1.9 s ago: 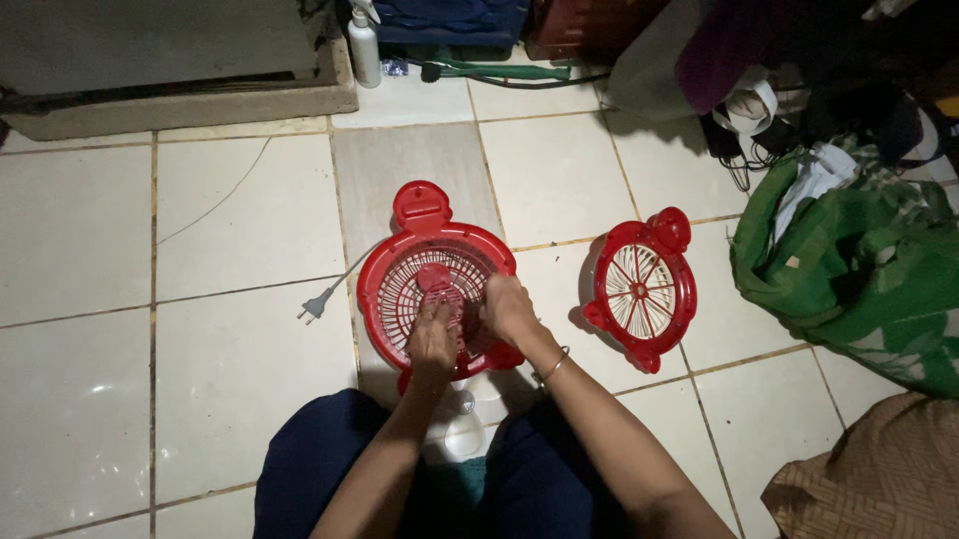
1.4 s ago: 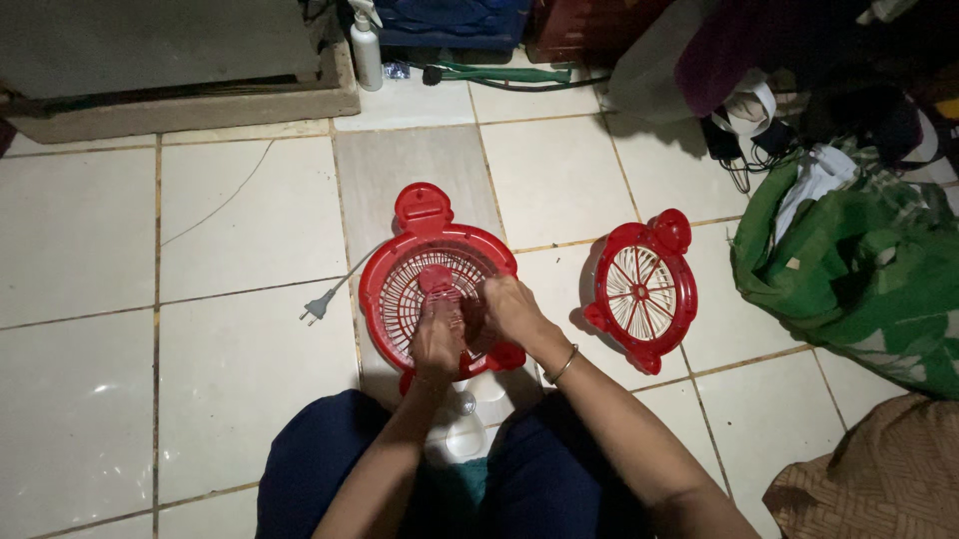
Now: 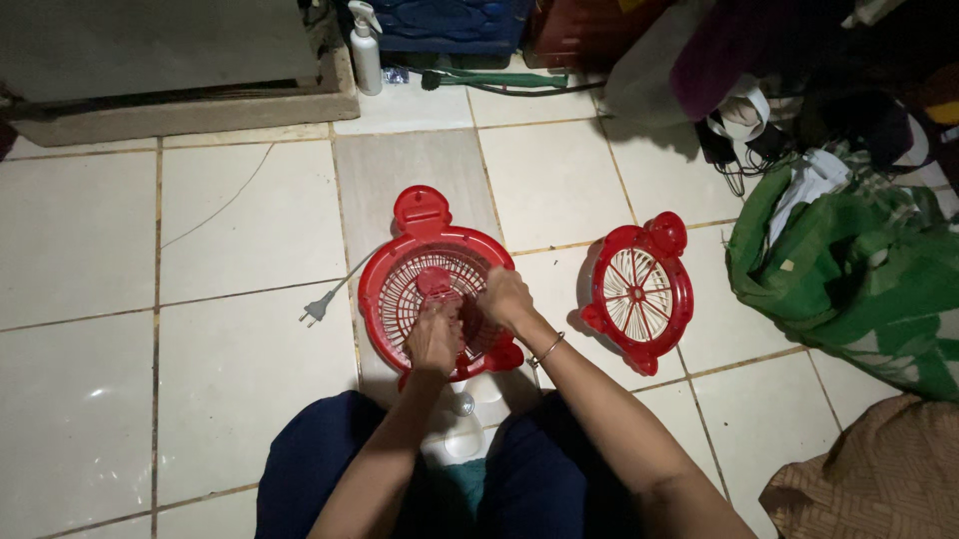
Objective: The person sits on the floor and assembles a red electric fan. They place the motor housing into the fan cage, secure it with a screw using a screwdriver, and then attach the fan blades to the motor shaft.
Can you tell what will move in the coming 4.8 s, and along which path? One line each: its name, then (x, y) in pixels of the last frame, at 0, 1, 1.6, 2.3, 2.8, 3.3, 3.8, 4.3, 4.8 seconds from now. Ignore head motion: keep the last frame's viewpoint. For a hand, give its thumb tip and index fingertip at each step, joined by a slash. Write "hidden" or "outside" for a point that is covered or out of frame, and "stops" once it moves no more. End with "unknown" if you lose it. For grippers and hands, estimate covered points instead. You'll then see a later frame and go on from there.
left hand: (456, 322)/(456, 303) (449, 330)/(436, 294) (450, 329)/(437, 297) (445, 329)/(436, 296) (447, 318)/(436, 300) (459, 307)/(453, 315) (451, 325)/(427, 294) (443, 330)/(423, 288) (460, 332)/(441, 330)

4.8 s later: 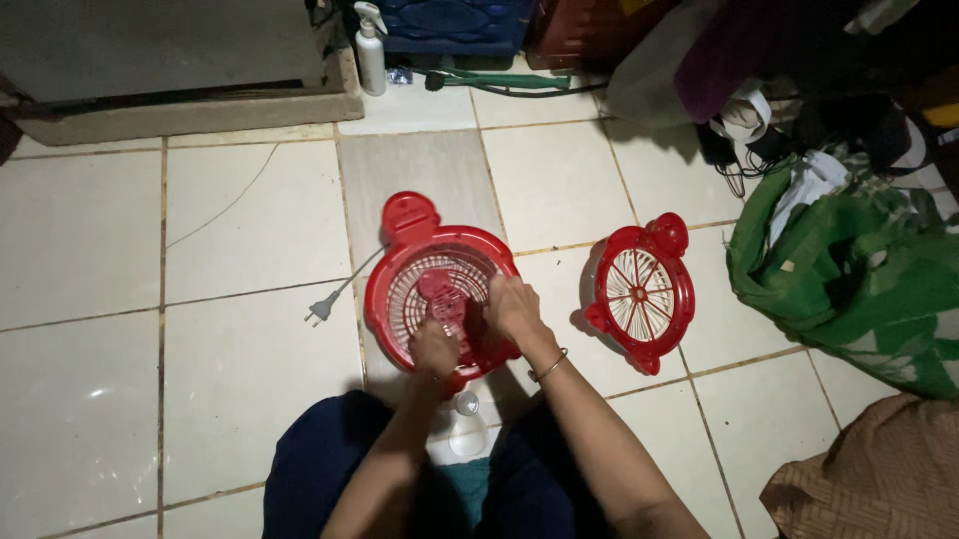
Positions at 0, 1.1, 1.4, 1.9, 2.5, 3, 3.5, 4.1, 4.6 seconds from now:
yellow-handled screwdriver: hidden hidden hidden hidden hidden hidden hidden (588, 297) (560, 313)
left hand: (459, 335)/(440, 333) (463, 338)/(440, 286) (461, 341)/(438, 286) (462, 340)/(439, 287) (446, 337)/(438, 282) (442, 333)/(441, 282) stops
right hand: (490, 307)/(497, 296) (486, 295)/(488, 281) (475, 291)/(476, 288) (477, 288)/(480, 274) (468, 288)/(472, 286) (467, 292)/(469, 290) (480, 287)/(490, 283) (599, 295)/(582, 291) (562, 318)/(559, 324)

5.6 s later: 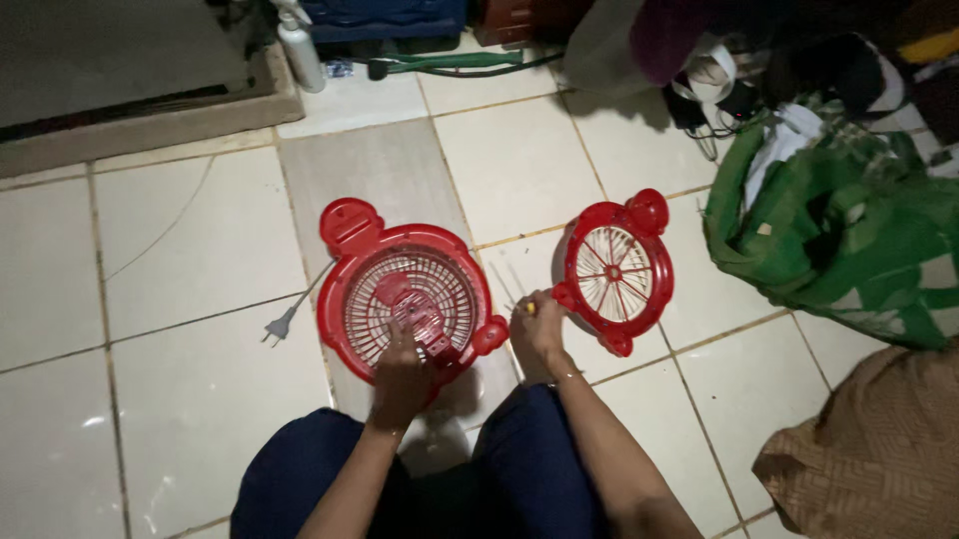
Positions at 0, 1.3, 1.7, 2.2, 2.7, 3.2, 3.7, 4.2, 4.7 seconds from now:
yellow-handled screwdriver: (524, 299) (429, 312) (453, 296) (447, 313) (446, 312) (419, 310) (413, 319) (406, 323) (401, 323)
left hand: (420, 355)/(403, 317) (407, 338)/(397, 329) (410, 332)/(398, 331) (406, 330)/(404, 326) (410, 331)/(406, 340) stops
right hand: (523, 310)/(523, 306) (418, 316)/(420, 311) (446, 309)/(451, 282) (442, 316)/(448, 316) (441, 313)/(448, 314) (410, 314)/(408, 310) (417, 326)/(407, 317) (415, 326)/(409, 323) (419, 327)/(418, 323)

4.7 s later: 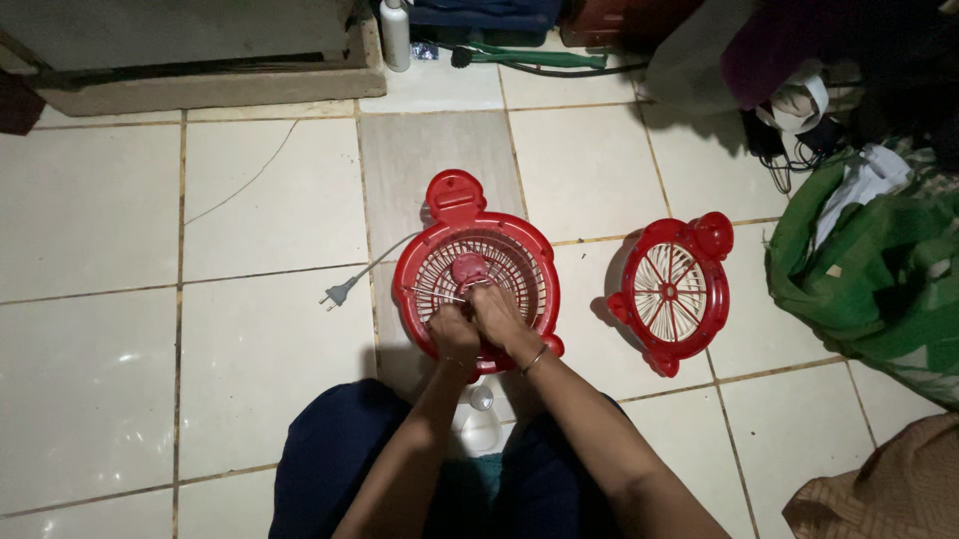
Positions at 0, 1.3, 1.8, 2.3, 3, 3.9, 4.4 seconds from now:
yellow-handled screwdriver: (462, 301) (494, 305) (495, 303) (496, 305) hidden hidden hidden
left hand: (465, 315)/(462, 316) (465, 302)/(466, 291) (467, 306)/(467, 299) (466, 306)/(468, 299) (464, 308)/(468, 295) (459, 314)/(458, 294) (463, 302)/(466, 297)
right hand: (479, 308)/(478, 303) (522, 336)/(511, 302) (516, 325)/(505, 301) (513, 322)/(506, 307) (471, 305)/(470, 308) (480, 291)/(486, 282) (496, 303)/(488, 287)

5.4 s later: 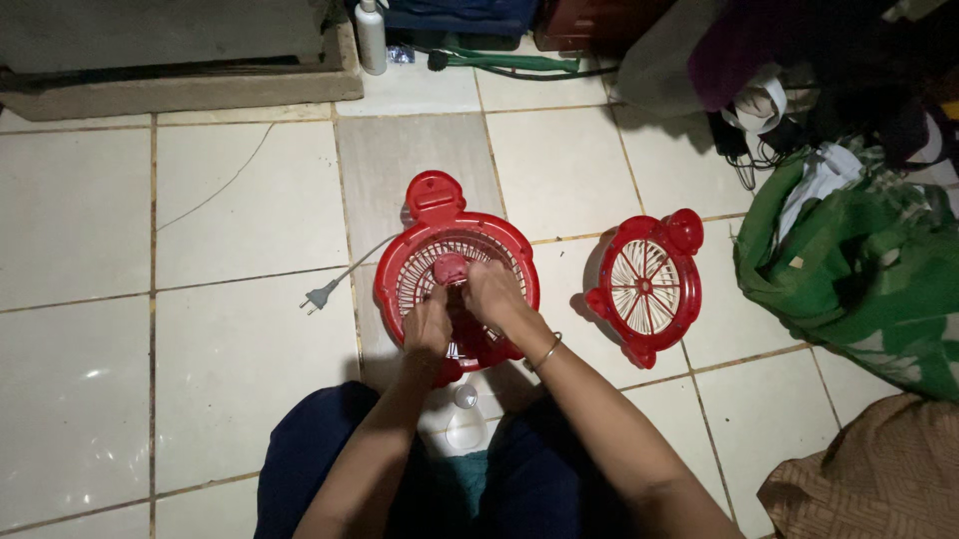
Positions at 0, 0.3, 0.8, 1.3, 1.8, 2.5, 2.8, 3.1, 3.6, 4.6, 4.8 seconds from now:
left hand: (440, 308)/(440, 298) (440, 305)/(441, 300) (439, 308)/(442, 298) (438, 314)/(443, 302) (442, 307)/(440, 296) (440, 312)/(440, 295) (440, 305)/(436, 287) (455, 316)/(439, 316) (448, 316)/(443, 308) (418, 326)/(395, 312) (420, 320)/(406, 317)
right hand: (470, 285)/(474, 284) (470, 296)/(472, 284) (473, 296)/(470, 285) (464, 305)/(464, 281) (475, 291)/(485, 291) (466, 288)/(477, 286) (466, 306)/(470, 289) (464, 289)/(476, 289) (461, 299)/(466, 298) (492, 306)/(498, 295) (494, 309)/(494, 290)

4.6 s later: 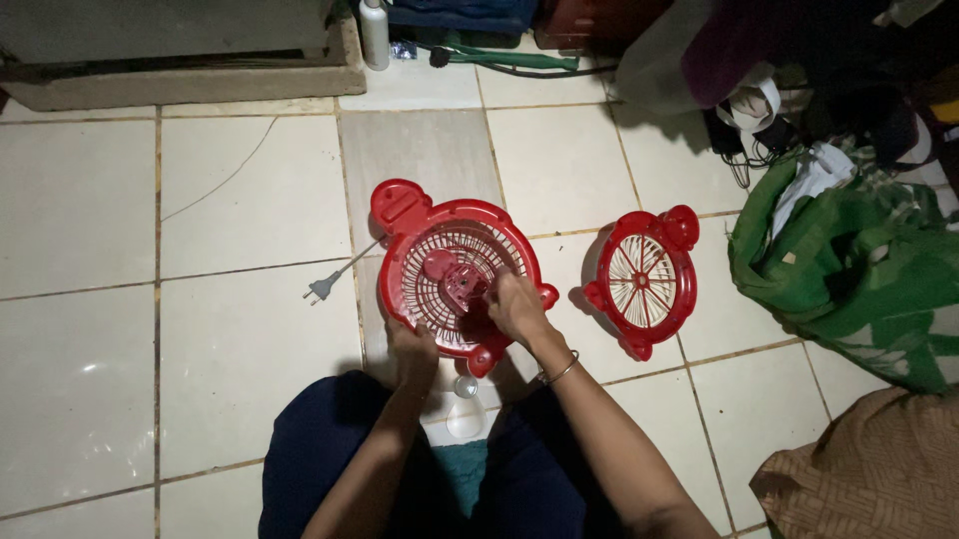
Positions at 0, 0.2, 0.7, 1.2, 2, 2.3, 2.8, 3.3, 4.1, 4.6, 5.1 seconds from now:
red fan cage with pink motor housing: (458, 277) (462, 280) (462, 280) (460, 284) (456, 280) (460, 276) (463, 282) (470, 297) (470, 282) stops
left hand: (420, 322)/(397, 307) (422, 316)/(408, 312) (424, 319)/(411, 303) (444, 324)/(387, 306) (449, 295)/(462, 265) (458, 301)/(452, 264) (455, 294)/(459, 271) (458, 301)/(465, 283) (455, 293)/(461, 270) stops
right hand: (494, 302)/(500, 291) (496, 305)/(497, 286) (477, 301)/(484, 293) (489, 310)/(488, 293) (477, 310)/(485, 298) (491, 296)/(501, 287) (490, 296)/(499, 288) (493, 313)/(493, 319) (485, 307)/(491, 303) (496, 306)/(493, 285) (484, 293)/(487, 293)

